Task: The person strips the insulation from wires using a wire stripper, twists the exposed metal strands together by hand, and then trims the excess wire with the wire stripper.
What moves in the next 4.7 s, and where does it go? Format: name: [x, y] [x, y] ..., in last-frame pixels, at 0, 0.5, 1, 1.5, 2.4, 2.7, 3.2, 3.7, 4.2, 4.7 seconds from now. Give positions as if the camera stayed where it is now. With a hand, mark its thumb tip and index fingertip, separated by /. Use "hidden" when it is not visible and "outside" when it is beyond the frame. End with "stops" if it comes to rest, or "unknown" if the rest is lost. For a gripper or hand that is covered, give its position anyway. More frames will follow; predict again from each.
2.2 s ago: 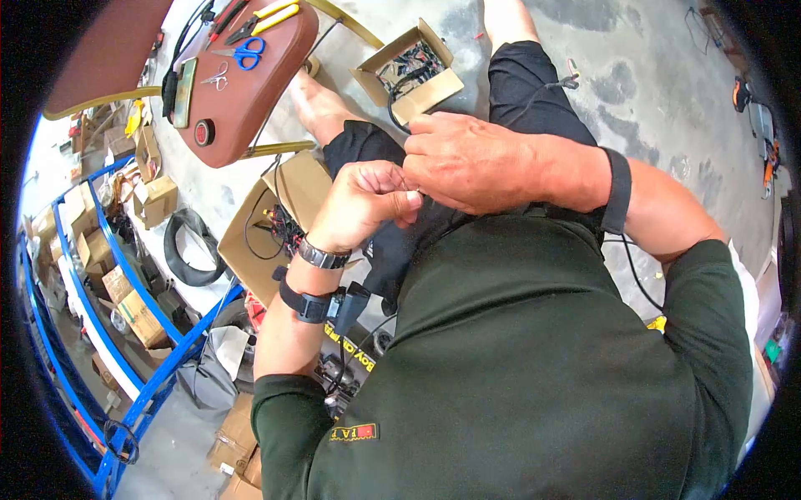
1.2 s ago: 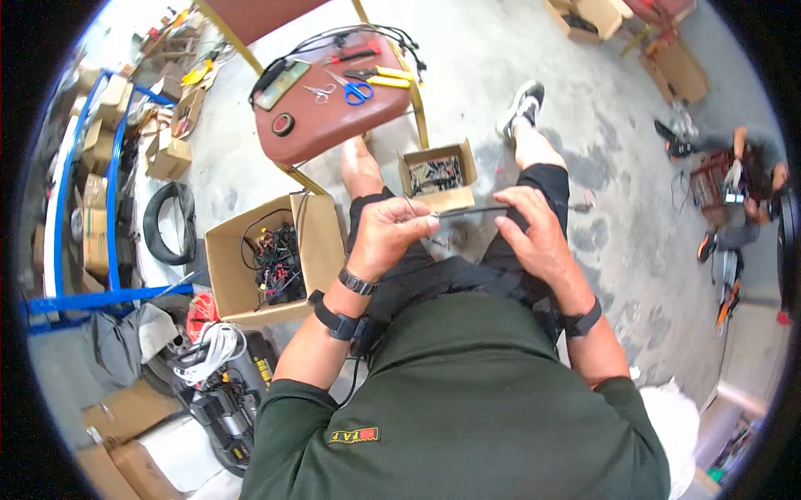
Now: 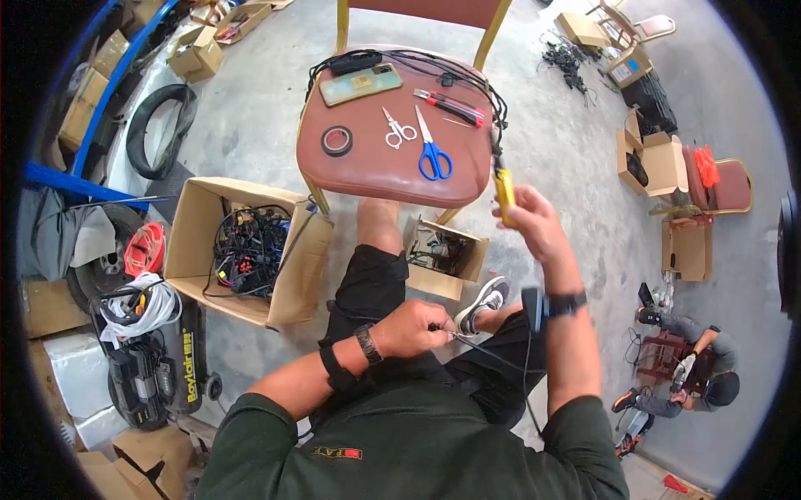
yellow-handled wire stripper: [503, 187] [490, 386] [478, 363] [486, 355] [525, 391] [525, 358] [518, 356] stops
black cable with exposed wires: [493, 354] [516, 374] [525, 372] [518, 366] [504, 374] [509, 382] stops
left hand: [448, 339]/[448, 333] [461, 346]/[465, 333] [473, 346]/[479, 330] [473, 342]/[475, 335] [466, 355]/[469, 339] [470, 364]/[473, 347] [468, 367]/[470, 350] [465, 366]/[468, 355] stops
right hand: [508, 209]/[504, 192] [495, 405]/[484, 387] [480, 386]/[482, 361] [481, 368]/[492, 345] [528, 407]/[527, 382] [552, 376]/[539, 353] [547, 374]/[530, 351] stops

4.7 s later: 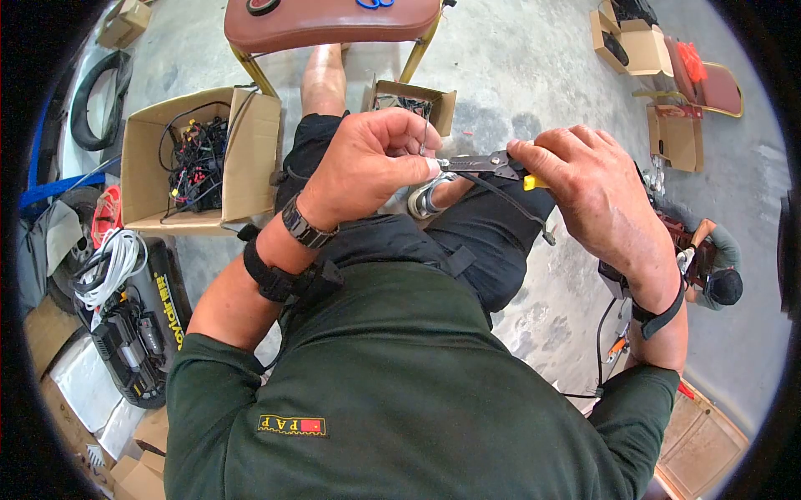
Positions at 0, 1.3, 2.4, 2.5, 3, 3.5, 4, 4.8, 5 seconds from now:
yellow-handled wire stripper: [507, 166] [499, 158] [445, 204] [443, 203] [440, 203] [441, 203] [444, 207] stops
left hand: [437, 169]/[434, 156] [439, 159]/[436, 154] [413, 156]/[413, 155] [413, 156]/[414, 155] [414, 160]/[414, 161] [415, 162]/[416, 163] [417, 167]/[415, 169] stops
right hand: [556, 180]/[521, 144] [552, 174]/[520, 138] [456, 226]/[442, 211] [457, 227]/[444, 211] [453, 225]/[437, 210] [455, 224]/[439, 209] [457, 227]/[444, 215] stops

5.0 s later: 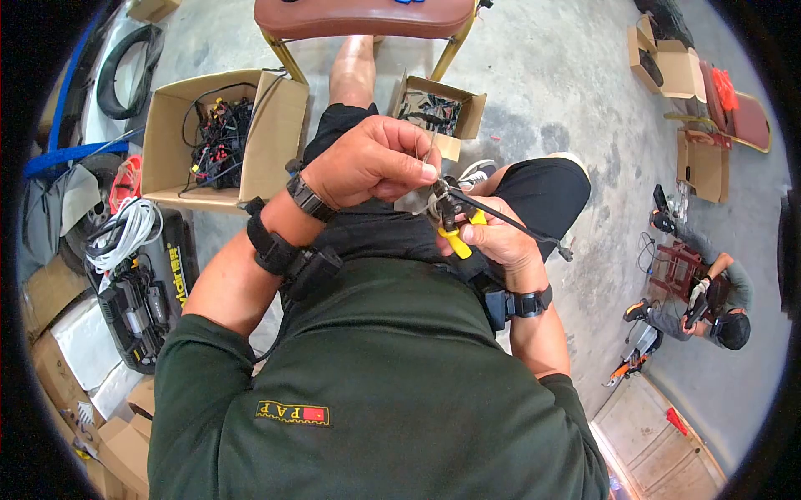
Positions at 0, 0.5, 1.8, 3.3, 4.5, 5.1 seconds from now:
black cable with exposed wires: [503, 216] [505, 211] [509, 203] [505, 199] [508, 209] [507, 215]
left hand: [432, 171]/[431, 175] [436, 167]/[440, 172] [445, 176]/[443, 164] [435, 163]/[444, 157] [432, 169]/[443, 165] [434, 171]/[443, 168]

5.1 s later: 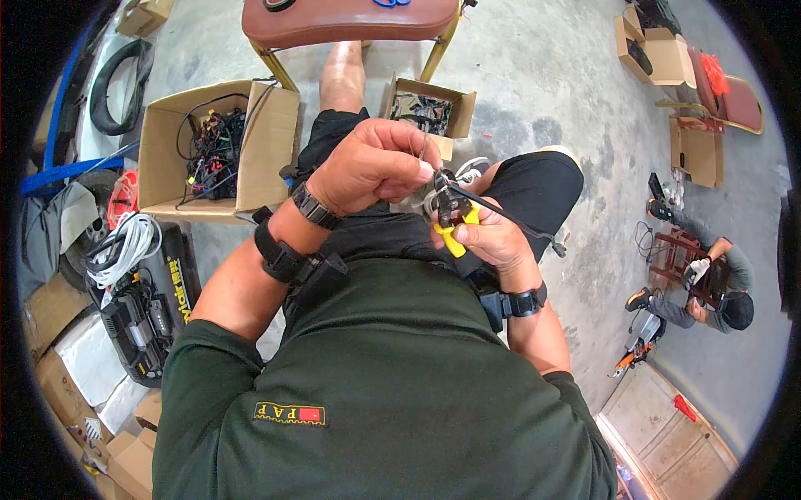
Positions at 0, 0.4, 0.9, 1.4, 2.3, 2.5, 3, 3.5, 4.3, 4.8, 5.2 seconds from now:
yellow-handled wire stripper: [451, 210] [449, 216] [451, 216] [458, 219] [470, 211] [468, 208] [462, 220] [451, 210] [528, 240] [532, 161] [522, 151]
black cable with exposed wires: [498, 210] [498, 208] [499, 209] [501, 204] [506, 204] [508, 206] [505, 213] [506, 207] [494, 211] [515, 208] [511, 202]
left hand: [424, 171]/[433, 167] [425, 172]/[435, 168] [424, 173]/[432, 169] [424, 172]/[434, 164] [427, 166]/[433, 158] [427, 168]/[438, 158] [434, 173]/[444, 170] [437, 165]/[443, 164] [433, 194]/[436, 171] [449, 176]/[459, 149] [446, 171]/[460, 149]
right hand: [463, 238]/[437, 221] [457, 240]/[435, 221] [461, 237]/[440, 221] [470, 237]/[446, 225] [474, 230]/[456, 211] [471, 230]/[458, 213] [468, 245]/[443, 221] [455, 231]/[443, 216] [533, 257]/[529, 234] [571, 175]/[554, 141] [564, 165]/[549, 131]

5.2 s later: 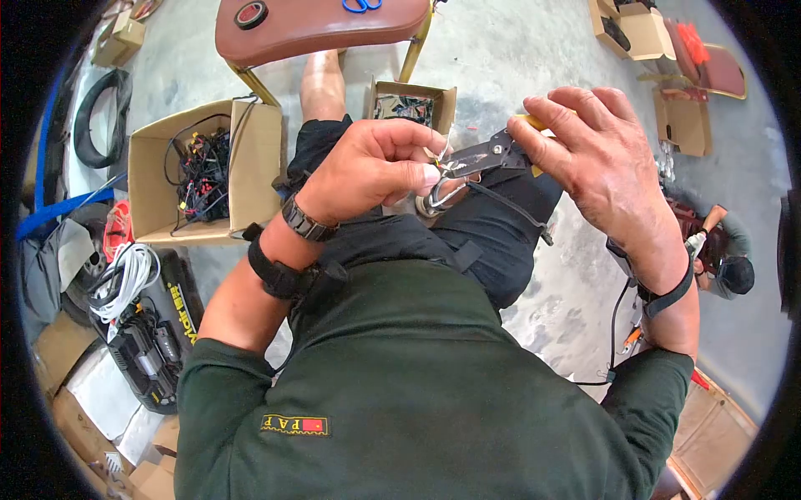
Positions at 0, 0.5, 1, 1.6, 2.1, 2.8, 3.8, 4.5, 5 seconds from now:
yellow-handled wire stripper: [507, 149] [496, 149] [484, 149] [486, 158] [489, 148] [475, 159] [484, 146] [576, 145] [497, 235]
black cable with exposed wires: [501, 199] [497, 201] [494, 203] [486, 206] [488, 206] [486, 210] [486, 209] [484, 215] [478, 196]
left hand: [434, 176]/[445, 152] [429, 178]/[445, 153] [429, 177]/[441, 161] [427, 180]/[440, 160] [426, 181]/[439, 154] [431, 178]/[443, 160] [422, 180]/[431, 155] [423, 189]/[429, 173] [429, 176]/[431, 159]
right hand: [550, 157]/[532, 125] [541, 155]/[519, 123] [537, 155]/[504, 125] [525, 160]/[528, 146] [533, 152]/[516, 123] [521, 170]/[504, 134] [524, 145]/[503, 121] [588, 180]/[564, 180] [515, 247]/[495, 236]

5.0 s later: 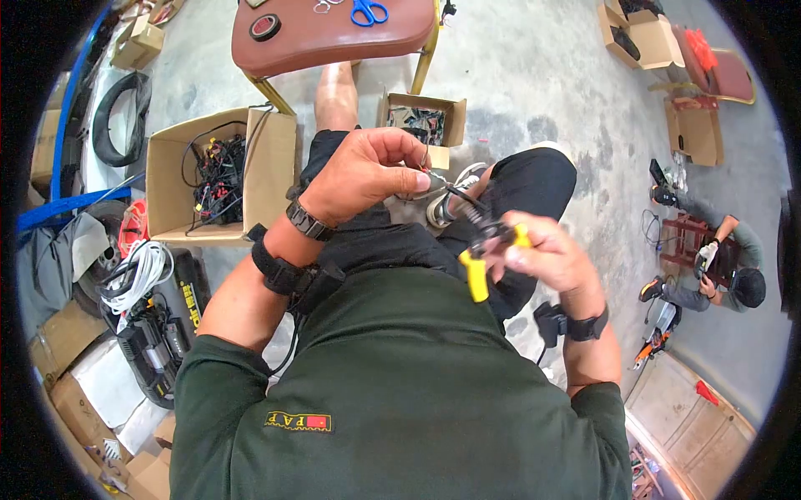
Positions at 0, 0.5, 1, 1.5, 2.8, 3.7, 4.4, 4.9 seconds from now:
yellow-handled wire stripper: [492, 240] [511, 204] [487, 158] [470, 152] [441, 170] [451, 170] [455, 232] [461, 224]
black cable with exposed wires: [473, 201] [486, 198] [484, 204] [482, 205] [458, 208] [470, 211] [461, 202] [459, 204]
left hand: [425, 181]/[427, 166] [423, 177]/[428, 160] [422, 177]/[434, 159] [418, 176]/[432, 156] [414, 190]/[428, 173] [418, 187]/[424, 167] [406, 178]/[412, 169] [406, 187]/[411, 177]
right hand: [509, 252]/[491, 242] [531, 232]/[517, 187] [535, 170]/[496, 135] [515, 162]/[483, 126] [486, 181]/[474, 142] [489, 179]/[473, 149] [470, 249]/[455, 245] [473, 246]/[466, 239]

